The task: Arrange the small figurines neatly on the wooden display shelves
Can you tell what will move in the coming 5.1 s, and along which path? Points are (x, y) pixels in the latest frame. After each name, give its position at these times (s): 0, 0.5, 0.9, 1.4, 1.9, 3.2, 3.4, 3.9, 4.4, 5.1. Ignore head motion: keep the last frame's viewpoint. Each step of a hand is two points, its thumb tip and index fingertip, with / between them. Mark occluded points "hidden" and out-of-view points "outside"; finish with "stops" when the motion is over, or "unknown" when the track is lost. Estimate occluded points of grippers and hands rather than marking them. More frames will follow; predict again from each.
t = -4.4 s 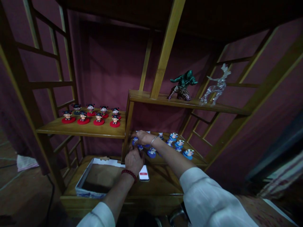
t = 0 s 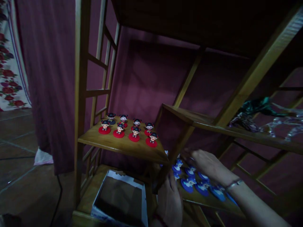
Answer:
left hand: (172, 191)/(171, 171) (117, 181)/(123, 169) (93, 148)/(99, 142) (103, 129)/(98, 114) (107, 130)/(102, 114) stops

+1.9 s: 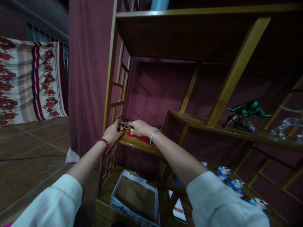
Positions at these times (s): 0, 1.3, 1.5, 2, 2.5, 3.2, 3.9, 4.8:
right hand: (132, 134)/(127, 127) (127, 126)/(122, 119) (126, 126)/(121, 120) (127, 126)/(123, 121) (135, 124)/(130, 116) (136, 130)/(132, 124) (137, 130)/(134, 125) (137, 128)/(134, 120)

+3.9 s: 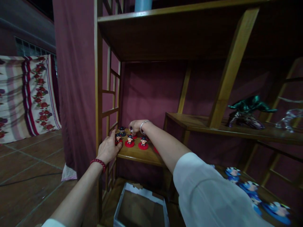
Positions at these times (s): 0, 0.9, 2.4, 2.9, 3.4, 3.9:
right hand: (134, 138)/(130, 133) (135, 136)/(130, 127) (158, 141)/(155, 136) (156, 141)/(155, 134) (127, 140)/(126, 133) (130, 145)/(126, 139)

